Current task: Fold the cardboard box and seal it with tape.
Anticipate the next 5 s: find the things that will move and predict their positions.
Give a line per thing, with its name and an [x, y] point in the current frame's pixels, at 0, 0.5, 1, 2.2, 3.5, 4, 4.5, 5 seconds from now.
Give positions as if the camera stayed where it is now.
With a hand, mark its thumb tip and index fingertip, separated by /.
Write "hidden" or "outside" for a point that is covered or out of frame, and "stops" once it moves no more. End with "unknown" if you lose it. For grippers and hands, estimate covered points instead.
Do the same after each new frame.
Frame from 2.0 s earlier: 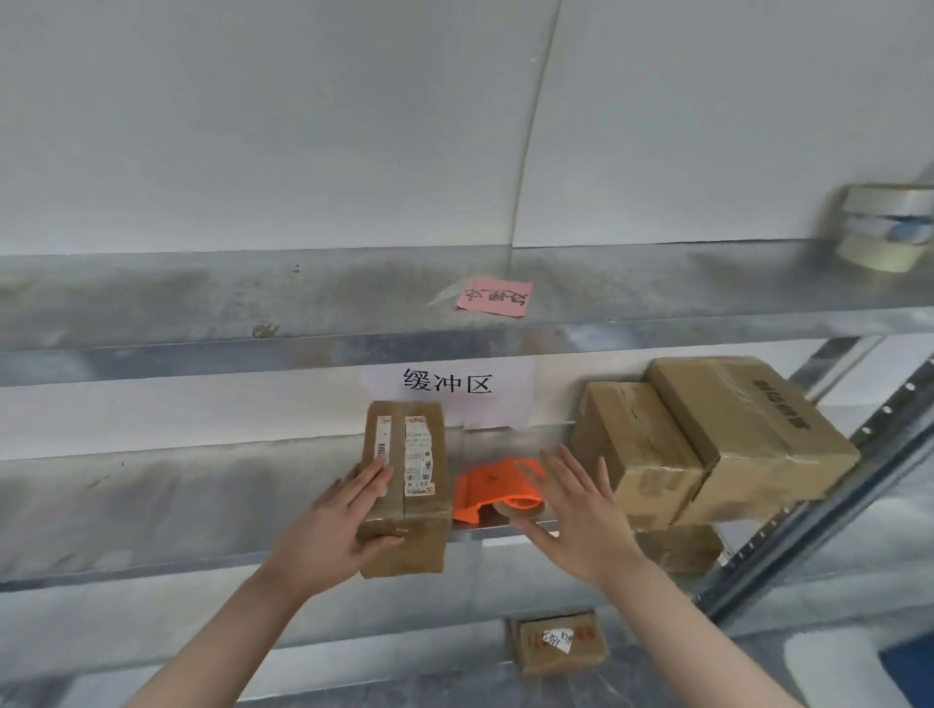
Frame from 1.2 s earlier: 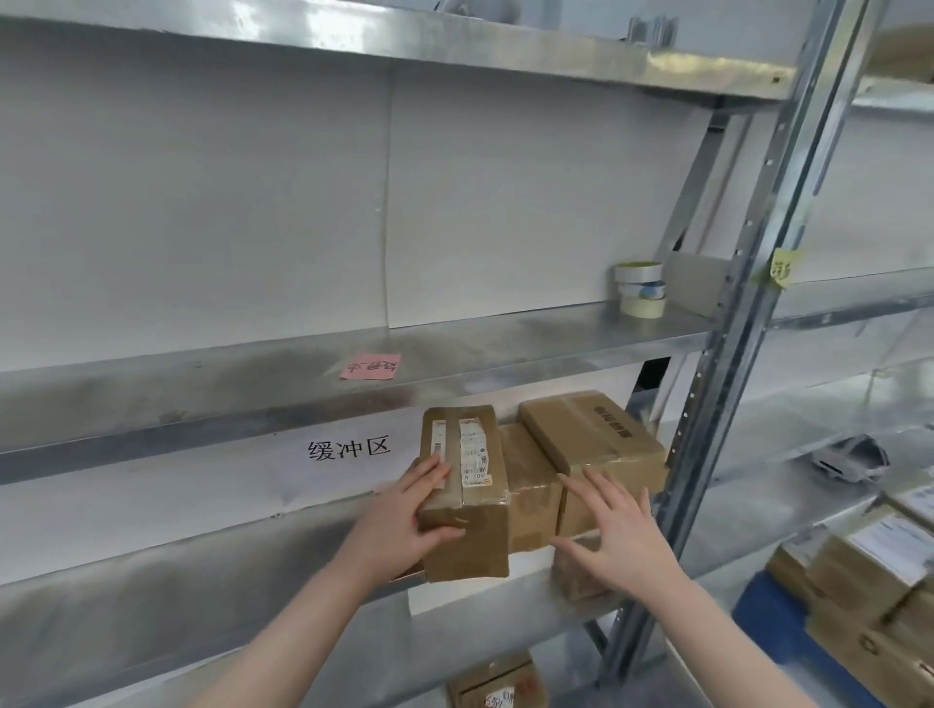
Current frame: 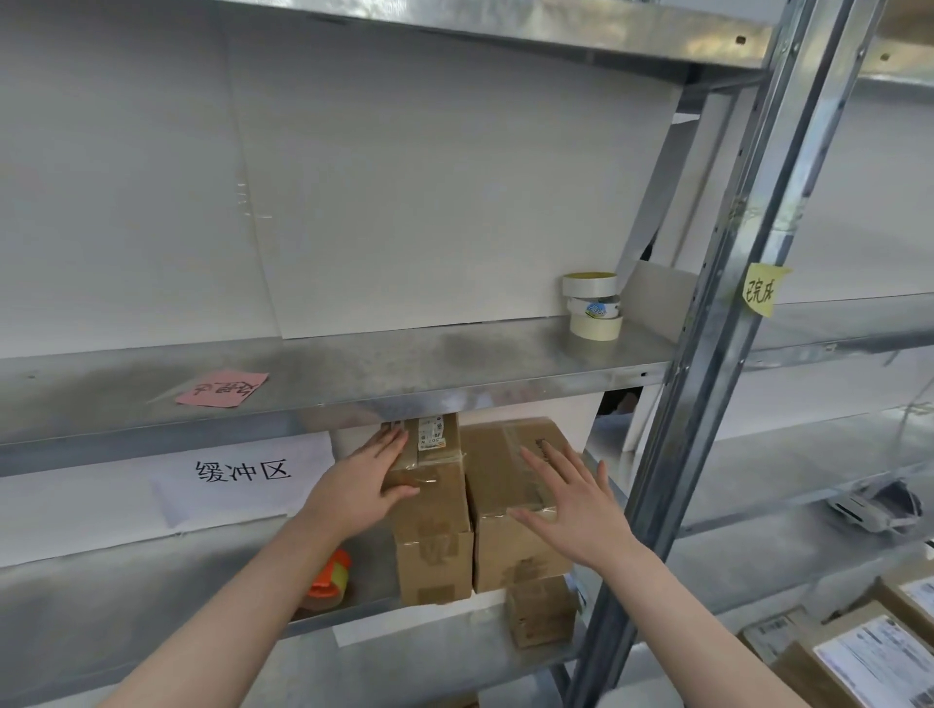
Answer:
left hand: [420, 479]/[405, 417] [436, 488]/[420, 428] [438, 497]/[438, 435] outside outside outside outside outside
right hand: [512, 502]/[524, 440] [495, 493]/[511, 428] [502, 501]/[514, 441] outside outside outside outside outside

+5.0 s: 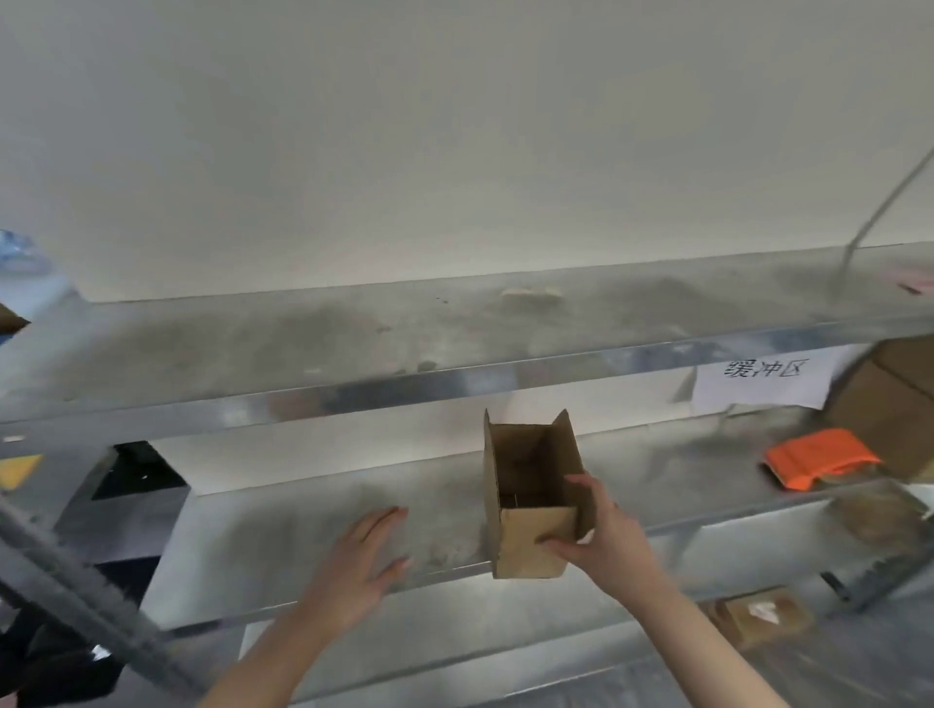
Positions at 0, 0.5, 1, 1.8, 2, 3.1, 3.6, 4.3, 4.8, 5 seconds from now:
small plain cardboard box: [533, 496] [740, 495] [780, 446] [750, 444] [749, 445] [728, 452] [713, 456] [723, 464] [713, 468] [720, 464]
left hand: [416, 557]/[407, 508] [657, 556]/[629, 504] [737, 482]/[675, 449] [728, 465]/[680, 423] [711, 442]/[670, 395] [741, 455]/[696, 450] [698, 452]/[656, 412] [734, 464]/[694, 441] [706, 479]/[699, 443] [711, 477]/[714, 440]
right hand: [539, 546]/[565, 479] [780, 541]/[785, 461] [820, 473]/[817, 408] [803, 456]/[775, 393] [807, 465]/[811, 394] [793, 445]/[755, 426] [759, 446]/[760, 406] [871, 445]/[836, 412] [868, 481]/[837, 438] [887, 481]/[864, 439]

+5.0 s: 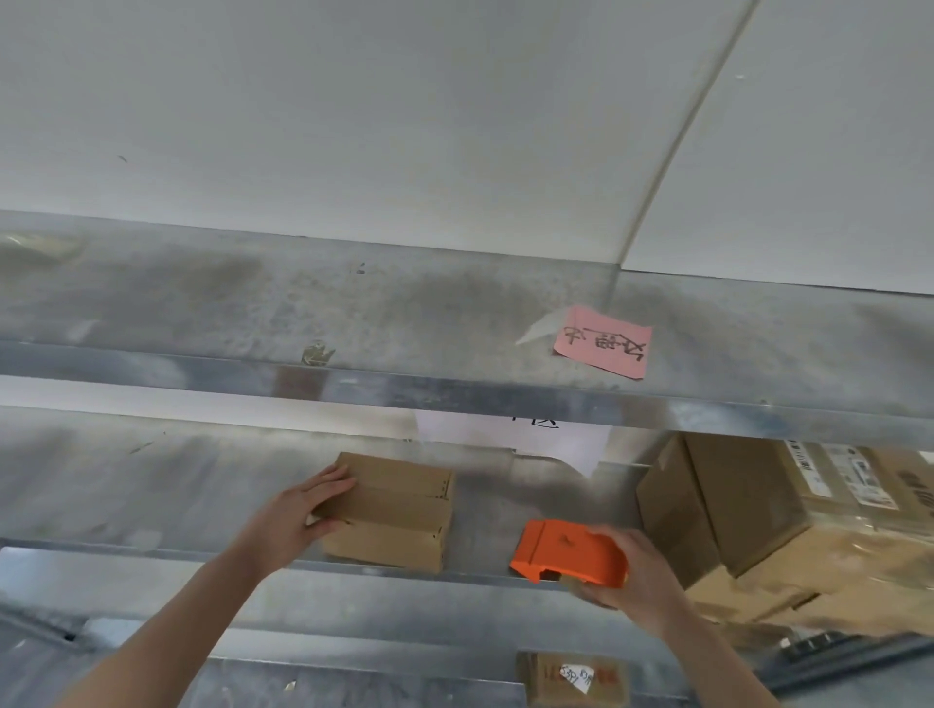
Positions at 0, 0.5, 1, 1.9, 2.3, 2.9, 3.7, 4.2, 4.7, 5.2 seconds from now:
small plain cardboard box: [390, 511] [392, 513] [380, 518] [371, 508] [371, 508] [371, 508] [371, 509] [385, 505] stops
orange tape dispenser: [569, 556] [495, 477] [379, 445] [416, 462] [418, 468] [418, 470] [430, 476] [511, 490] [522, 496] [506, 515]
left hand: [344, 524]/[359, 481] [361, 523]/[369, 485] [328, 483]/[365, 480] [300, 455]/[289, 461] [308, 455]/[303, 463] [329, 484]/[327, 477] [353, 515]/[371, 448] [361, 514]/[371, 452] stops
right hand: [576, 596]/[585, 532] [516, 511]/[528, 457] [406, 464]/[425, 442] [454, 505]/[437, 442] [456, 506]/[432, 447] [452, 508]/[440, 449] [459, 519]/[455, 459] [536, 544]/[537, 478] [536, 543]/[536, 488] [531, 564]/[518, 513]

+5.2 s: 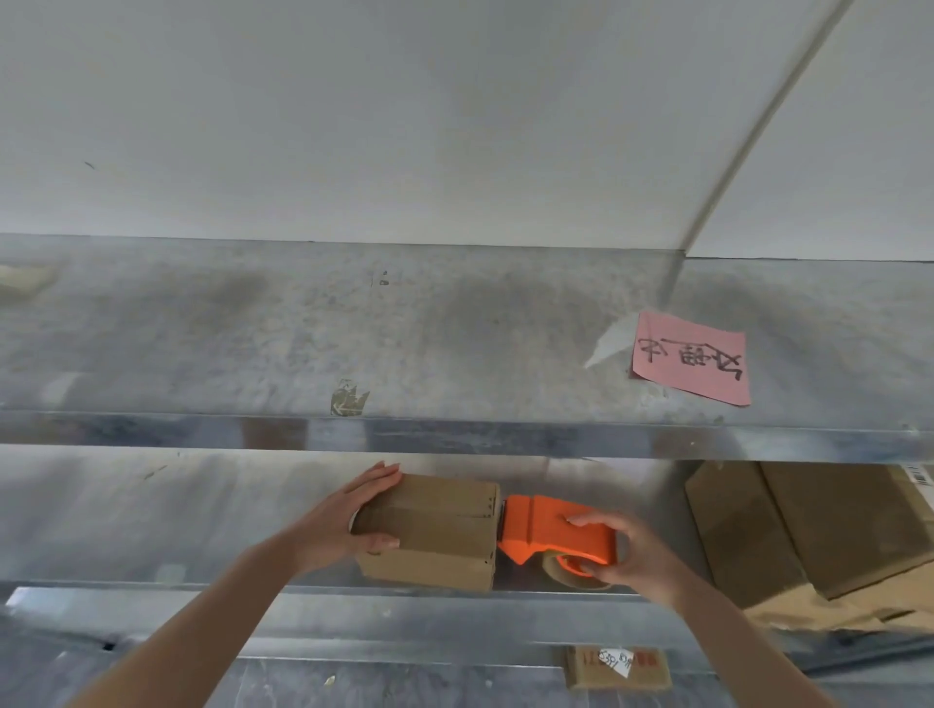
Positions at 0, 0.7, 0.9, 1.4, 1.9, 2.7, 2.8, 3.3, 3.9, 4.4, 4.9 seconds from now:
small plain cardboard box: [429, 531] [423, 532] [415, 534] [387, 529] [369, 533] [417, 545] [421, 552] [410, 577] [216, 700] stops
orange tape dispenser: [558, 536] [558, 548] [545, 552] [545, 552] [545, 552] [569, 565] [574, 571] [624, 606] [415, 578] [334, 585] [391, 547]
left hand: [403, 543]/[406, 470] [396, 538]/[409, 492] [390, 527]/[403, 483] [374, 593]/[371, 488] [396, 581]/[394, 502] [409, 574]/[418, 505] [410, 574]/[419, 506] [415, 580]/[417, 505] [372, 513]/[406, 539] [379, 566]/[397, 551] [401, 544]/[422, 559]
right hand: [586, 584]/[568, 529] [567, 583]/[556, 526] [511, 546]/[505, 496] [462, 521]/[445, 471] [497, 558]/[505, 475] [602, 603]/[582, 533] [611, 610]/[590, 536] [651, 643]/[636, 562] [516, 606]/[494, 515] [443, 599]/[436, 510] [484, 576]/[476, 491]

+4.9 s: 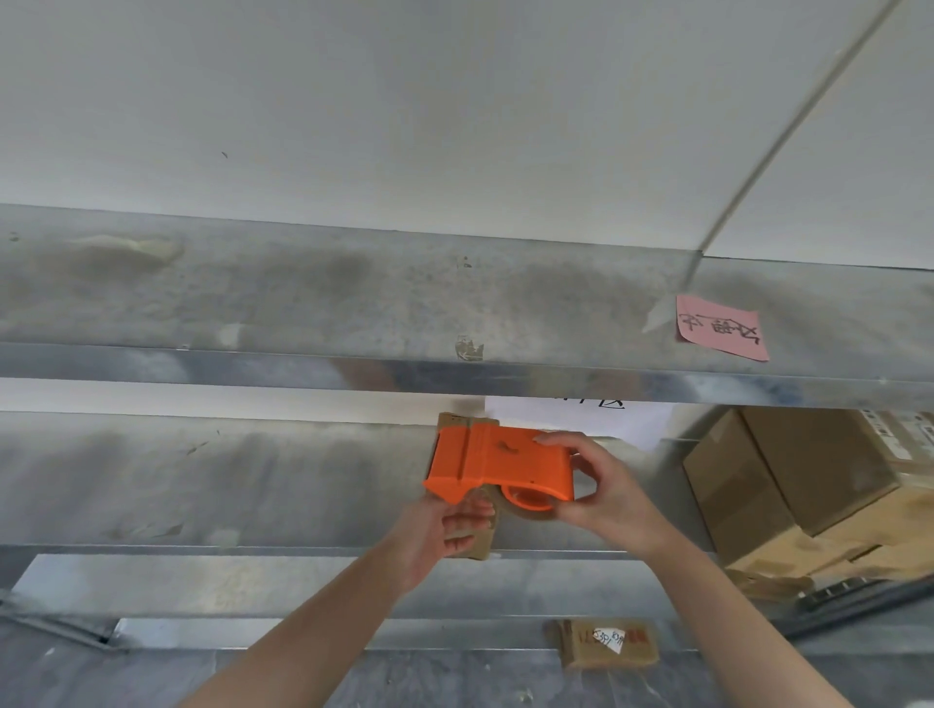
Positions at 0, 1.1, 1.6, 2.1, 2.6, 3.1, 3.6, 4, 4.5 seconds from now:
orange tape dispenser: [501, 466] [645, 501] [546, 478] [514, 484] [507, 496] [537, 515] [599, 523] [592, 529] [580, 522]
left hand: [466, 492]/[485, 504] [308, 496]/[312, 496] [485, 499]/[520, 531] [506, 517]/[510, 525] [513, 535]/[526, 552] [417, 512]/[422, 531] [382, 500]/[381, 517] [385, 507]/[388, 514] [423, 512]/[414, 508]
right hand: [546, 511]/[538, 442] [688, 554]/[670, 482] [589, 529]/[586, 462] [560, 528]/[557, 464] [554, 538]/[550, 471] [595, 567]/[576, 500] [650, 573]/[628, 505] [642, 579]/[618, 510] [623, 570]/[603, 503]

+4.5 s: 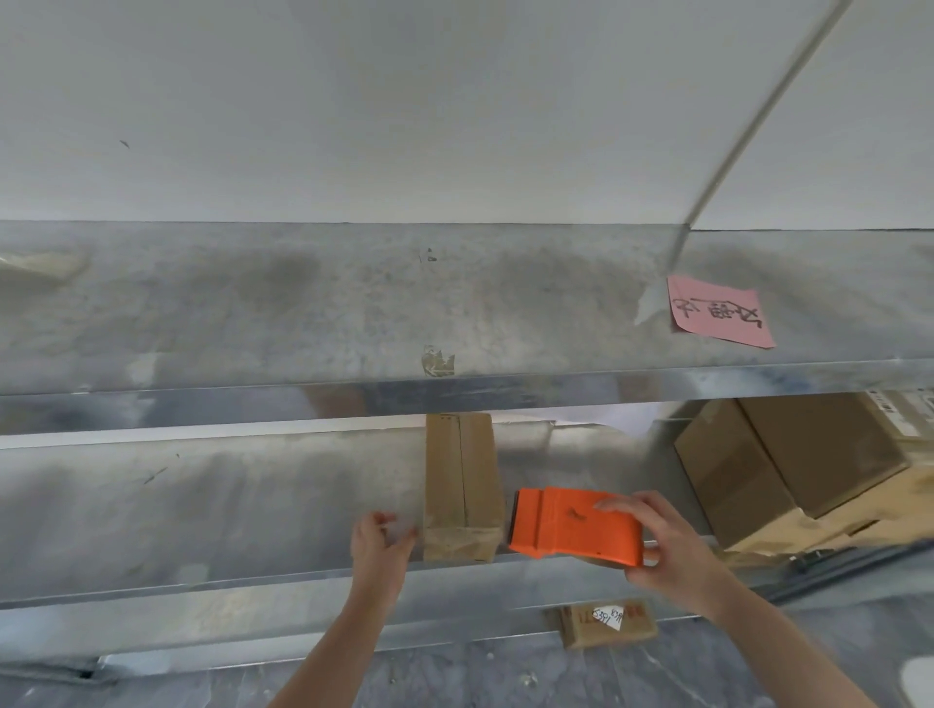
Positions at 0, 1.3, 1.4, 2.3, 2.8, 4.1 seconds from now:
small plain cardboard box: [463, 486] [548, 489] [550, 488] [520, 487] [494, 497] [395, 514]
orange tape dispenser: [576, 527] [554, 520] [554, 519] [549, 501] [556, 497] [556, 497]
left hand: [409, 525]/[399, 522] [484, 533]/[477, 484] [486, 534]/[477, 484] [466, 534]/[472, 487] [437, 552]/[444, 475] [417, 553]/[402, 498]
right hand: [624, 572]/[600, 504] [590, 558]/[564, 496] [589, 557]/[563, 496] [571, 535]/[553, 488] [515, 526]/[490, 498] [450, 555]/[474, 481]

